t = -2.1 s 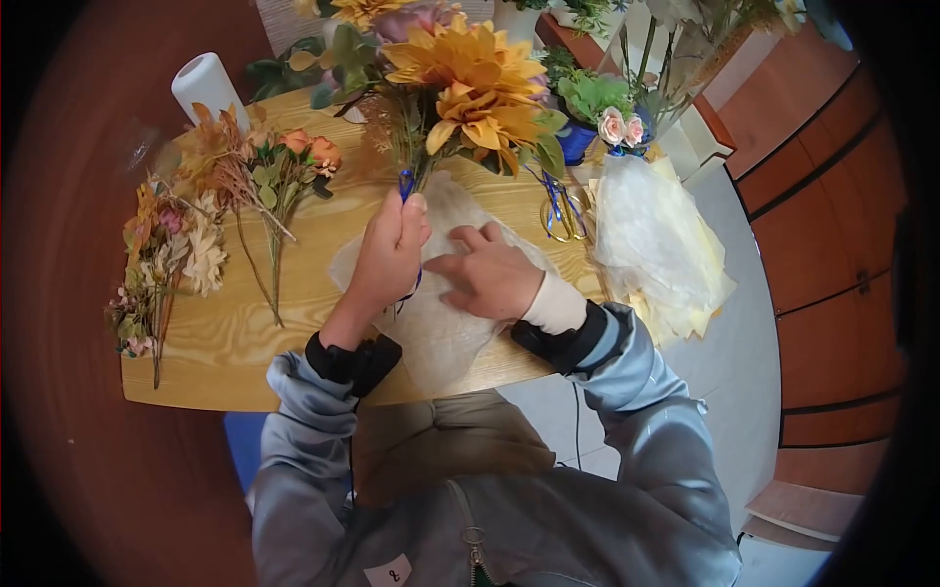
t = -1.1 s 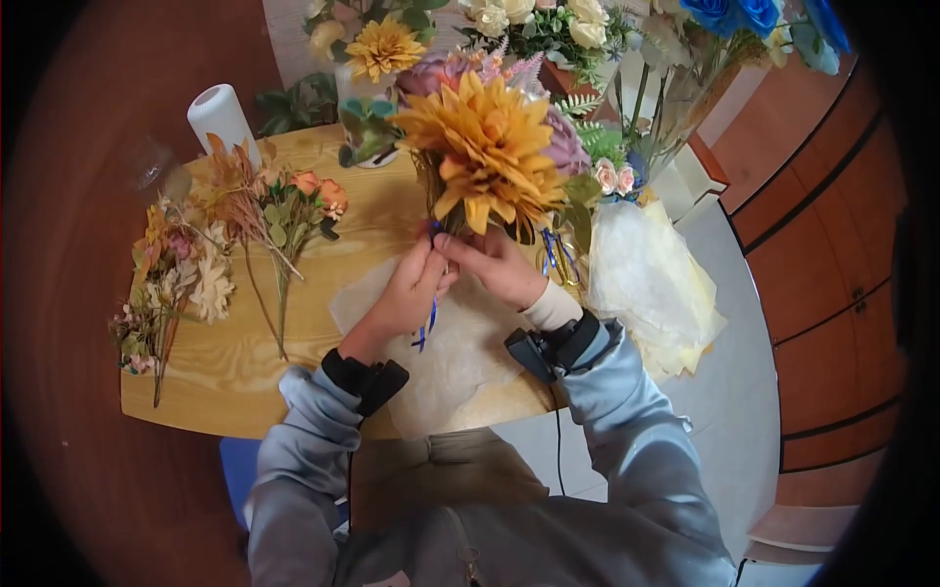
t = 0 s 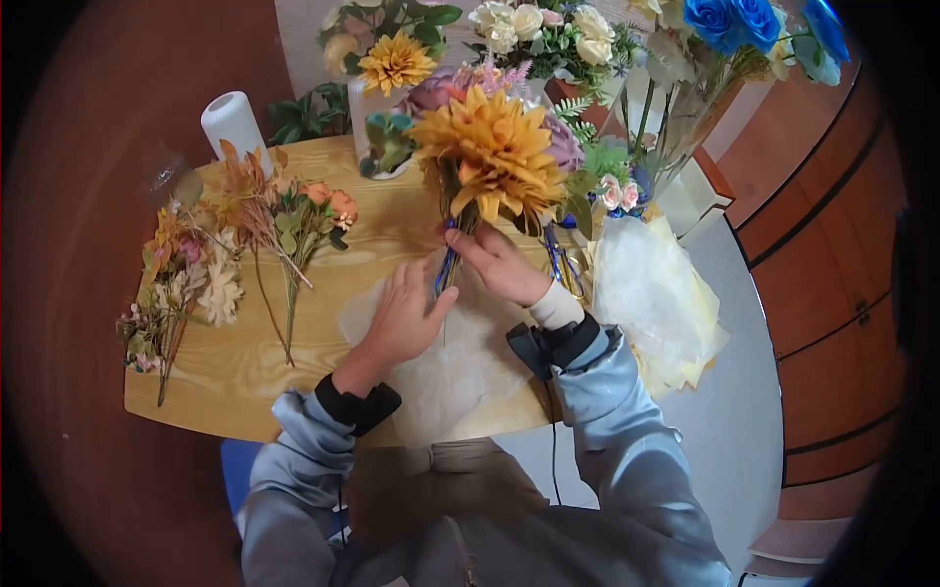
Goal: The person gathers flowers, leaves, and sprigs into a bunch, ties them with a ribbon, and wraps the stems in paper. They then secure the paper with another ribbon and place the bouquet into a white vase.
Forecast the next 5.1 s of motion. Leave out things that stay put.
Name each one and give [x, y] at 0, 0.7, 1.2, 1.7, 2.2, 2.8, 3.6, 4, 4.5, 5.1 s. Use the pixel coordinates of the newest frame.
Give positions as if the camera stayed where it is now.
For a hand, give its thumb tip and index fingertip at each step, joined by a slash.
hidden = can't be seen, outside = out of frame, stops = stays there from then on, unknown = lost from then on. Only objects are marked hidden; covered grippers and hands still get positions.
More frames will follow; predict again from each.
mixed bouquet with orange flower: [482, 169] [455, 174] [443, 202] [445, 208] [449, 205] [447, 210] [464, 199] [469, 198] [461, 198] [451, 210]
left hand: [450, 296]/[429, 261] [444, 377]/[423, 322] [443, 378]/[423, 322] [440, 349]/[429, 317] [465, 300]/[444, 292] [463, 306]/[440, 296] [463, 273]/[436, 296] [451, 336]/[433, 315] [448, 348]/[430, 299] [440, 334]/[425, 294]
right hand: [451, 236]/[447, 234] [449, 230]/[463, 252] [443, 250]/[456, 266] [446, 253]/[455, 266] [447, 254]/[454, 265] [444, 257]/[462, 270] [457, 244]/[473, 266] [469, 241]/[486, 261] [458, 245]/[473, 267] [445, 258]/[454, 275]

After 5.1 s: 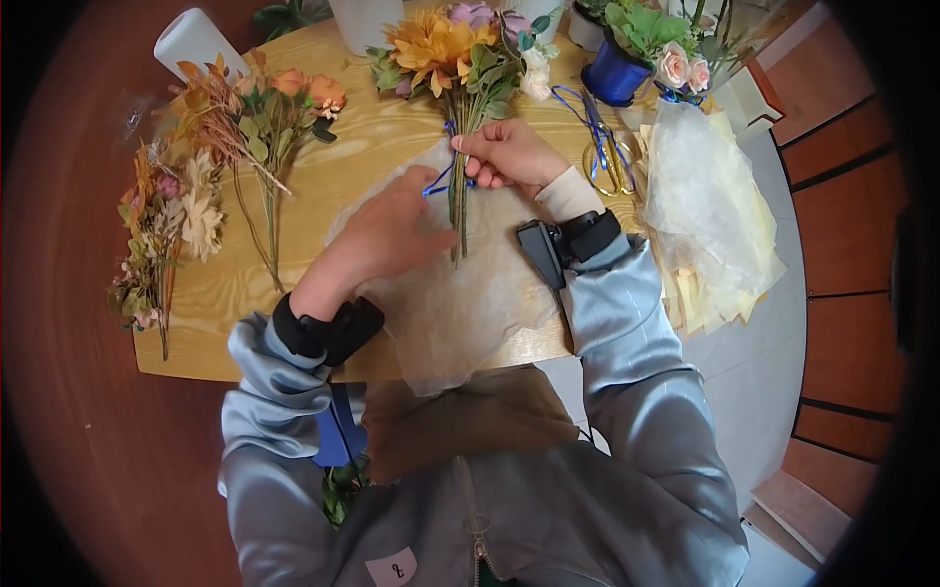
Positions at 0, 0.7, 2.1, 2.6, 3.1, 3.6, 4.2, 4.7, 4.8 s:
white wrapping paper sheet: [448, 279] [440, 272] [462, 234] [459, 229] [458, 227] [468, 225] [480, 226] stops
left hand: [449, 239]/[429, 187] [409, 358]/[439, 346] [462, 183]/[453, 180] [457, 162]/[444, 162] [463, 155]/[447, 159] [463, 162]/[449, 161] [468, 164]/[447, 167] stops
right hand: [455, 140]/[468, 160] [454, 145]/[468, 162] [458, 142]/[469, 161] [457, 146]/[465, 158] [459, 141]/[473, 162] [458, 144]/[472, 162] [492, 180]/[511, 180] [525, 223]/[553, 215] [528, 225]/[547, 217]

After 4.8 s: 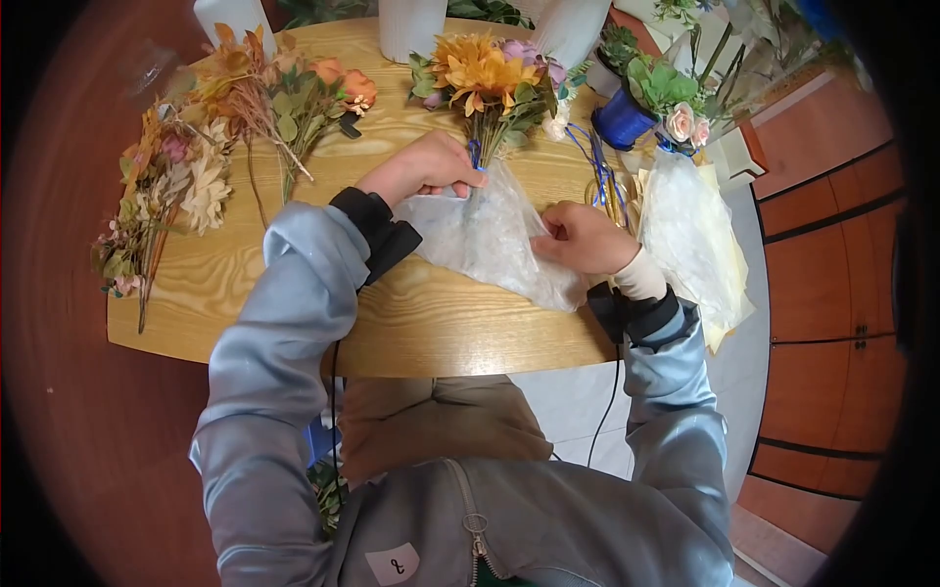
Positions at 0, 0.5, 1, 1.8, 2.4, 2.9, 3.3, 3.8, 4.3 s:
white wrapping paper sheet: [492, 239] [485, 233] [449, 234] [443, 229] [434, 229] [437, 221] [441, 223] [460, 219] [473, 214]
left hand: [484, 181]/[463, 185] [478, 182]/[466, 180] [477, 178]/[468, 177] [479, 180]/[466, 179] [436, 196]/[423, 184] [409, 191]/[389, 175] [411, 222]/[382, 199] [452, 179]/[456, 188] [489, 196]/[491, 199]
right hand: [536, 245]/[551, 240] [489, 192]/[472, 194] [490, 216]/[470, 191] [482, 222]/[476, 217] [475, 217]/[469, 213] [474, 215]/[470, 212] [474, 215]/[470, 213] [477, 218]/[467, 213] [488, 214]/[478, 208]

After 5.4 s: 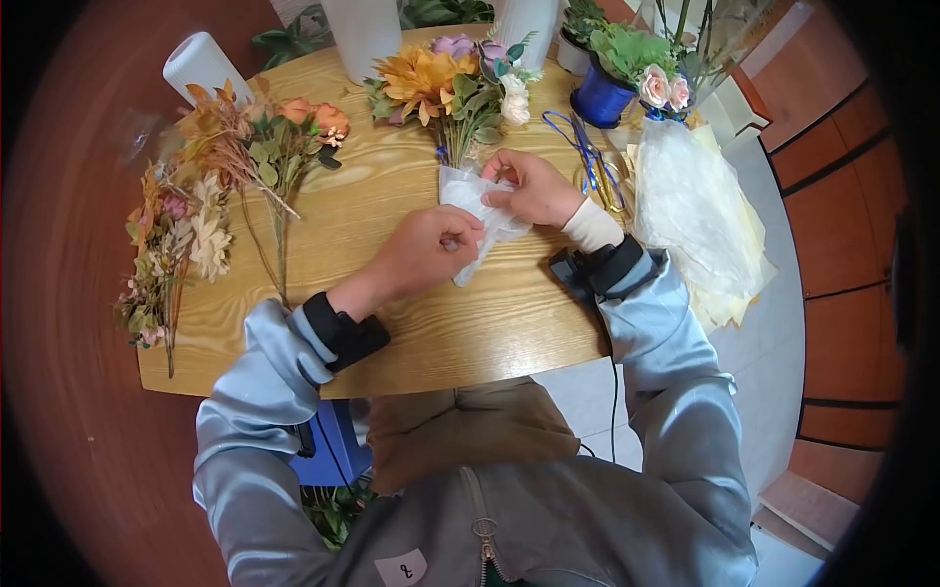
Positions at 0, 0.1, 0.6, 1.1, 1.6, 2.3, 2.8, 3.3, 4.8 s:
mixed bouquet with orange flower: [448, 100] [448, 100] [448, 99] [452, 96] [456, 89] [394, 53] [358, 30] [308, 33] [347, 25]
white wrapping paper sheet: [482, 213] [481, 211] [485, 214] [480, 222] [475, 233] [431, 208] [416, 201] [387, 188] [387, 171]
left hand: [471, 248]/[471, 254] [472, 251]/[472, 255] [473, 243]/[477, 244] [470, 201]/[461, 187] [465, 204]/[441, 187] [403, 171]/[414, 164] [393, 159]/[419, 152] [364, 154]/[376, 137] [341, 148]/[398, 135]
right hand: [484, 202]/[486, 176] [487, 197]/[490, 174] [434, 160]/[486, 170] [448, 157]/[476, 167] [445, 153]/[472, 169] [447, 185]/[435, 174] [439, 149]/[438, 115] [390, 187]/[388, 173] [398, 184]/[386, 139]

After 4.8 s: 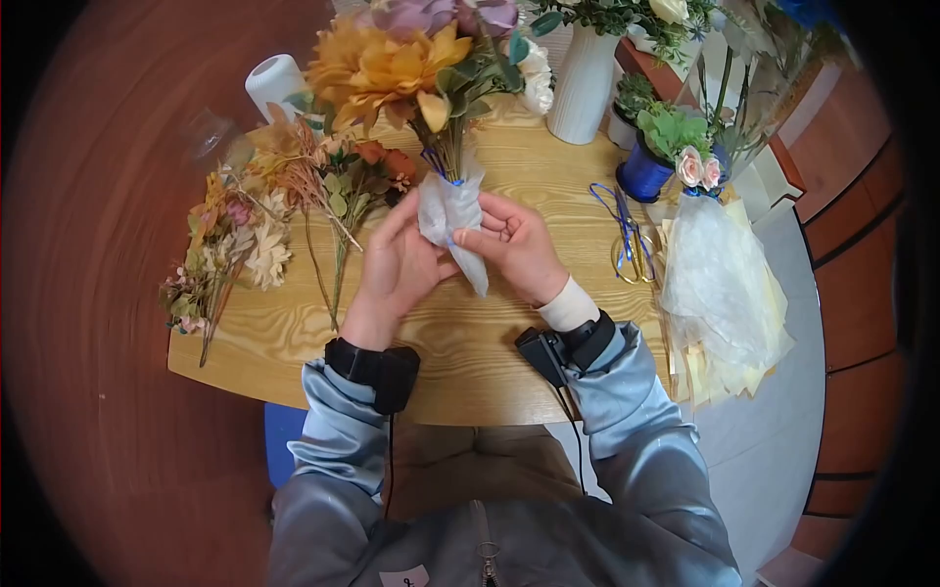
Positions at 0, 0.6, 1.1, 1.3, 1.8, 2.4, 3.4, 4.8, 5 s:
mixed bouquet with orange flower: [433, 88] [432, 103] [452, 92] [449, 97] [526, 133] [516, 128] [508, 131] [483, 121] [486, 119]
white wrapping paper sheet: [452, 223] [458, 210] [447, 208] [431, 205] [477, 231] [496, 237] [495, 261] [477, 240] [480, 245]
left hand: [416, 196]/[464, 193] [465, 209]/[471, 207] [459, 207]/[451, 199] [442, 209]/[435, 197] [480, 237]/[484, 226] [485, 260]/[481, 230] [493, 236]/[505, 241] [472, 222]/[481, 245] [473, 221]/[484, 244]
right hand: [460, 236]/[454, 194] [469, 228]/[473, 195] [464, 238]/[471, 197] [464, 233]/[469, 193] [478, 221]/[465, 221] [479, 211]/[481, 236] [485, 218]/[487, 238] [522, 227]/[518, 219] [591, 201]/[592, 194]

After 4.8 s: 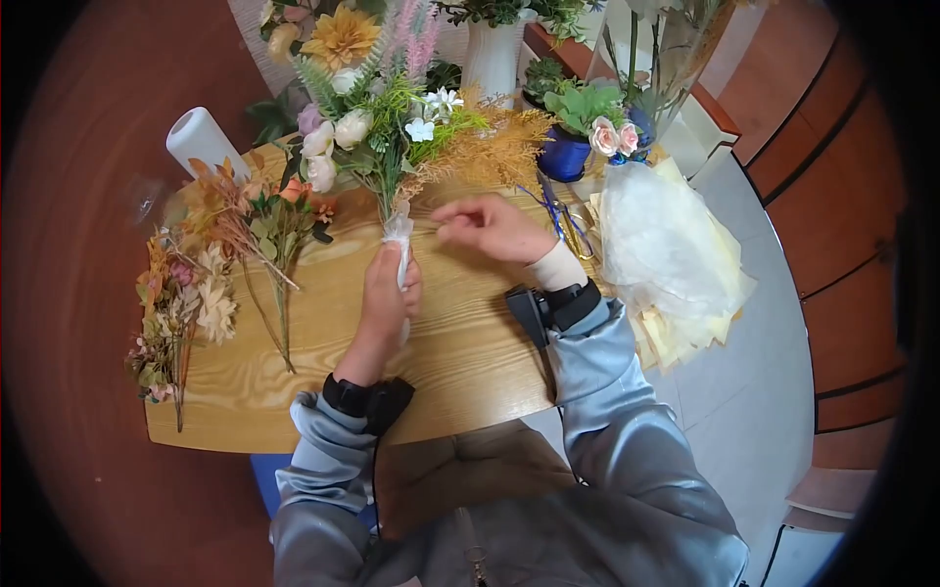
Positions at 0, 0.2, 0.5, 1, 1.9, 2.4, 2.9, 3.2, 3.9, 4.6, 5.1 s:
mixed bouquet with orange flower: [385, 139] [387, 137] [390, 135] [369, 131] [353, 130] [349, 142] [339, 136] [333, 132] [408, 135] [422, 139] [407, 143]
white wrapping paper sheet: [401, 257] [405, 261] [404, 256] [394, 258] [374, 253] [374, 259] [366, 255] [361, 253] [406, 262] [410, 268] [403, 263]
blue ribbon piece: [555, 210] [538, 188] [500, 199] [434, 221] [420, 264] [420, 239] [402, 257] [416, 241] [439, 237] [429, 242] [404, 251]
left hand: [392, 240]/[407, 261] [393, 239]/[409, 259] [396, 238]/[410, 257] [387, 237]/[401, 255] [360, 232]/[382, 247] [364, 232]/[380, 247] unknown
right hand: [442, 235]/[439, 227] [510, 193]/[512, 186] [520, 194]/[527, 184] [440, 229]/[446, 231] [431, 269]/[428, 267] [468, 212]/[469, 204] [412, 270]/[412, 266] [447, 238]/[452, 237] [426, 239]/[423, 239] [426, 248]/[422, 240] [425, 236]/[423, 249]

